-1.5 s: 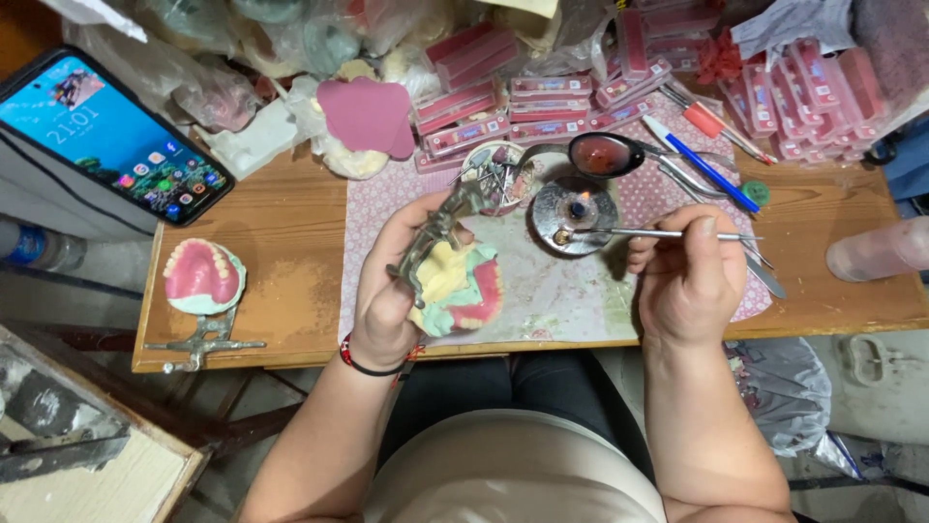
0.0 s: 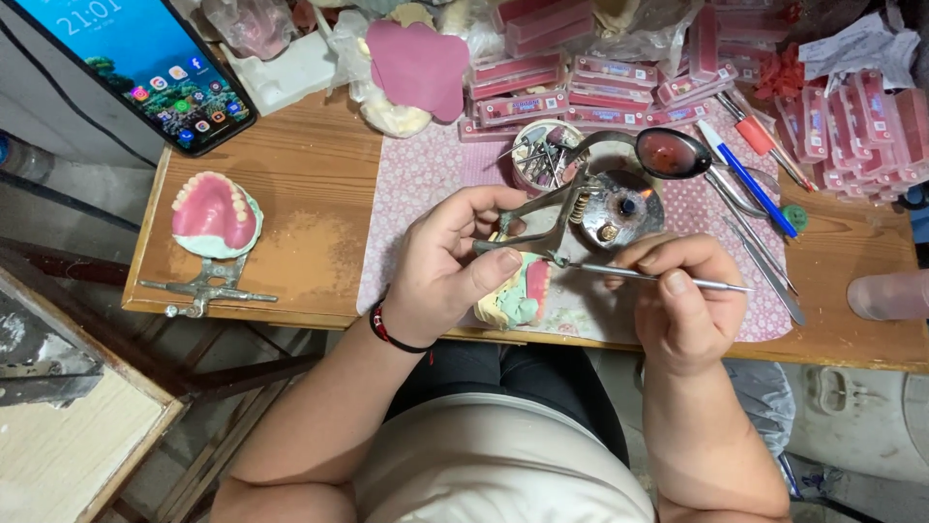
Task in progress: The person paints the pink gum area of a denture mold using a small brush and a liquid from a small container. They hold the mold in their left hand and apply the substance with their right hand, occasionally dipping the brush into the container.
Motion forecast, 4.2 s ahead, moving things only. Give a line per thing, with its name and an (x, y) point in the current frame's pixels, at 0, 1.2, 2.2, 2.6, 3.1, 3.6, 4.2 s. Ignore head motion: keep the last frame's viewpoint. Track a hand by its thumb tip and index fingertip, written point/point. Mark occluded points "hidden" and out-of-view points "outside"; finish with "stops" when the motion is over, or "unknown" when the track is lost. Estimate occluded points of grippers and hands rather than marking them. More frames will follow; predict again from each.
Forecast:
slim metal wax spatula: (653, 278) (637, 314) (652, 285) (767, 196) (749, 197) (708, 229) (650, 279)
left hand: (517, 256)/(518, 198) (529, 272)/(518, 210) (480, 273)/(504, 201) (505, 267)/(504, 194) (517, 259)/(508, 191) (519, 257)/(506, 191) (530, 270)/(516, 200)
right hand: (667, 276)/(644, 271) (620, 315)/(602, 308) (683, 291)/(656, 283) (817, 191)/(768, 186) (803, 197)/(758, 193) (752, 226)/(707, 221) (634, 273)/(612, 270)

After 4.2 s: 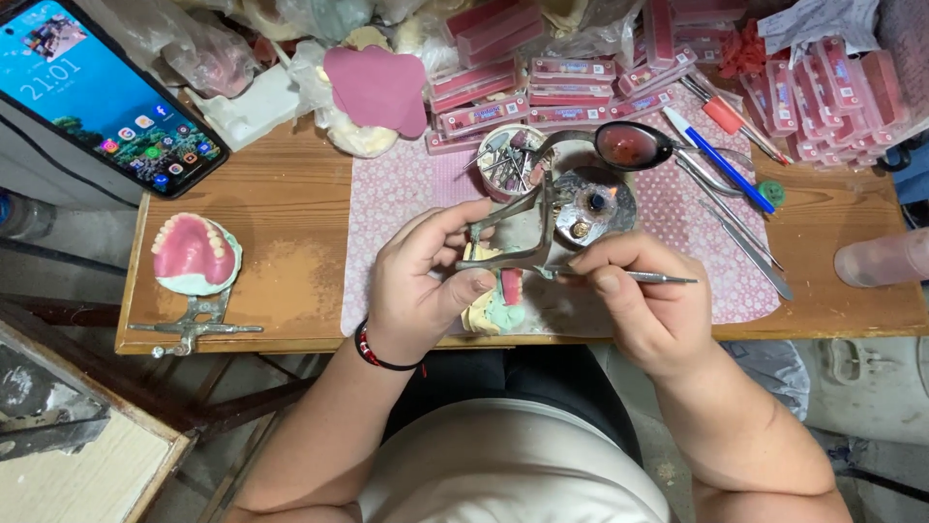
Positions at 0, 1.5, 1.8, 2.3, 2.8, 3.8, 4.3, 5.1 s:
denture mold on metal articulator with yellow and green plaster: (499, 267) (495, 270) (493, 262) (491, 257) (488, 262) (483, 264) (482, 262) (476, 252)
slim metal wax spatula: (613, 273) (637, 302) (725, 174) (700, 195) (681, 212) (580, 324) (586, 320) (715, 177)
left hand: (494, 277)/(478, 208) (495, 274)/(478, 208) (482, 274)/(473, 204) (466, 265)/(463, 196) (454, 260)/(456, 197) (456, 236)/(477, 191) (454, 236)/(476, 193) (432, 235)/(466, 189)
right hand: (596, 269)/(577, 268) (623, 311)/(596, 292) (760, 167)/(726, 166) (744, 185)/(710, 188) (721, 204)/(686, 205) (568, 329)/(550, 322) (571, 329)/(549, 312) (744, 165)/(716, 168)

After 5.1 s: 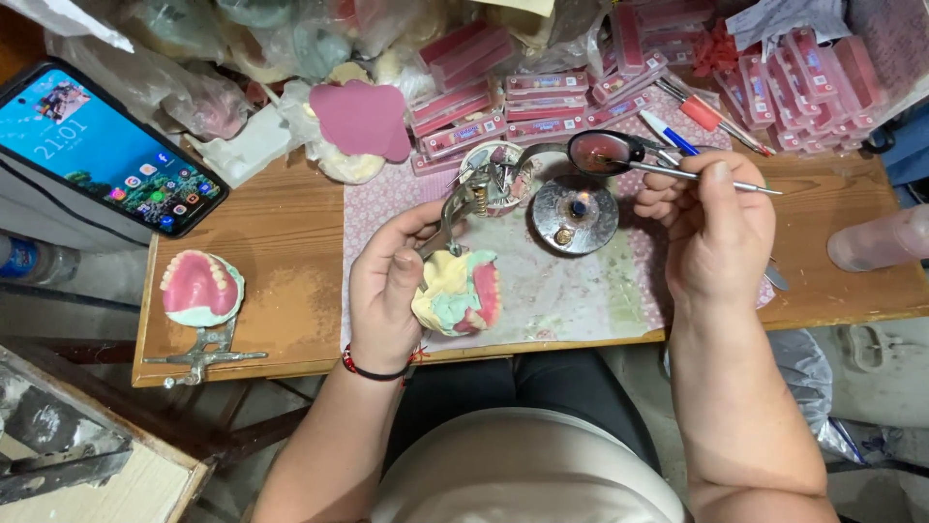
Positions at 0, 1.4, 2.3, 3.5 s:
slim metal wax spatula: (688, 176) (546, 322) (539, 350) (618, 319)
left hand: (408, 255)/(444, 208) (435, 266)/(451, 212) (433, 265)/(454, 211) (413, 280)/(442, 214)
right hand: (713, 163)/(689, 166) (542, 332)/(530, 329) (529, 367)/(518, 355) (632, 332)/(605, 313)

